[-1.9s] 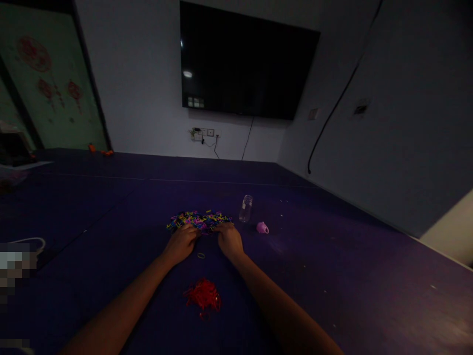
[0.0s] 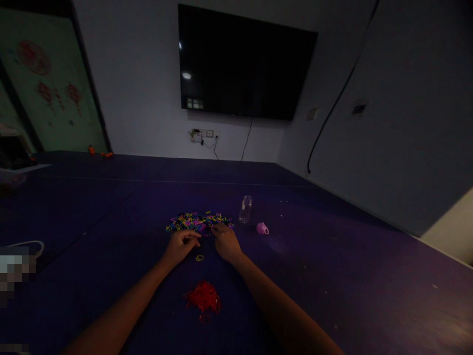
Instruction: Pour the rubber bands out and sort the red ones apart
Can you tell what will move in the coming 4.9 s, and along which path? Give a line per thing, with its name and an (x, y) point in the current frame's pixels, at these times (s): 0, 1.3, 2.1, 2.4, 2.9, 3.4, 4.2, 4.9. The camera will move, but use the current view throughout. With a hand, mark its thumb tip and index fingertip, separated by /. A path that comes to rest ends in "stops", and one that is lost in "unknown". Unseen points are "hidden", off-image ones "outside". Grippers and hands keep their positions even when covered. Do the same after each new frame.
left hand: (195, 239)/(201, 239) (179, 232)/(184, 227) (172, 233)/(181, 224) (172, 232)/(179, 224) (167, 232)/(174, 222) (167, 231)/(171, 222) (171, 229)/(173, 222) (170, 226)/(172, 221)
right hand: (217, 240)/(209, 231) (216, 239)/(209, 230) (216, 239)/(209, 233) (217, 238)/(209, 228) (224, 233)/(219, 221) (225, 232)/(217, 221) (223, 231)/(215, 223) (222, 230)/(215, 225)

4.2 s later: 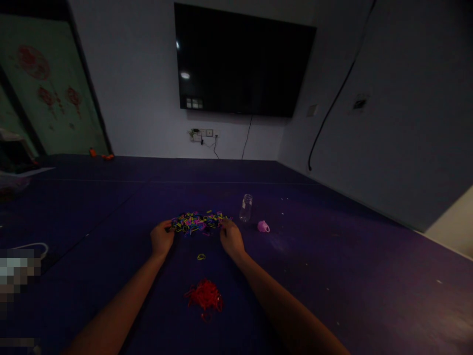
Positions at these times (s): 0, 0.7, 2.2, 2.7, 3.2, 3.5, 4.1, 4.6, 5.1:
small bunch of yellow rubber bands: hidden hidden (174, 227) (172, 224) (173, 228) (175, 228) (196, 242) (202, 253) (203, 255)
left hand: (173, 229)/(175, 222) (171, 226)/(174, 221) (173, 227)/(178, 225) (170, 224)/(174, 221) (171, 229)/(178, 229) (172, 228)/(177, 227) (197, 243)/(197, 242) (204, 254)/(205, 250) (203, 253)/(203, 248)

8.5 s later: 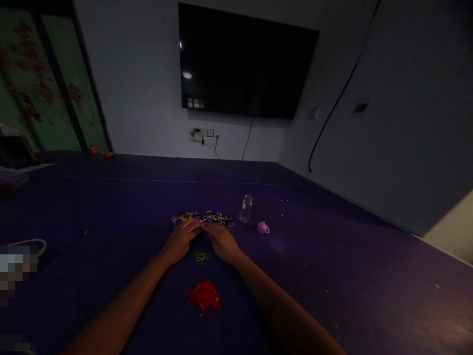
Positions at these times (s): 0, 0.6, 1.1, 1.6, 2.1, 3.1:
left hand: (185, 237)/(205, 231) (186, 238)/(205, 232) (187, 239)/(206, 233) (187, 238)/(205, 232) (184, 231)/(196, 224) (191, 231)/(199, 229)
right hand: (211, 235)/(200, 227) (211, 237)/(200, 230) (210, 239)/(199, 230) (210, 237)/(200, 229) (213, 236)/(202, 228) (210, 246)/(200, 249)

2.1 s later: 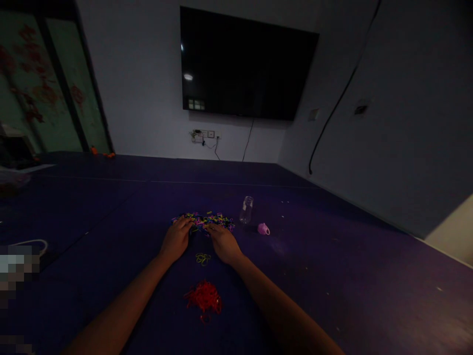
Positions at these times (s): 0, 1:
right hand: (213, 238)/(203, 229) (211, 248)/(201, 250)

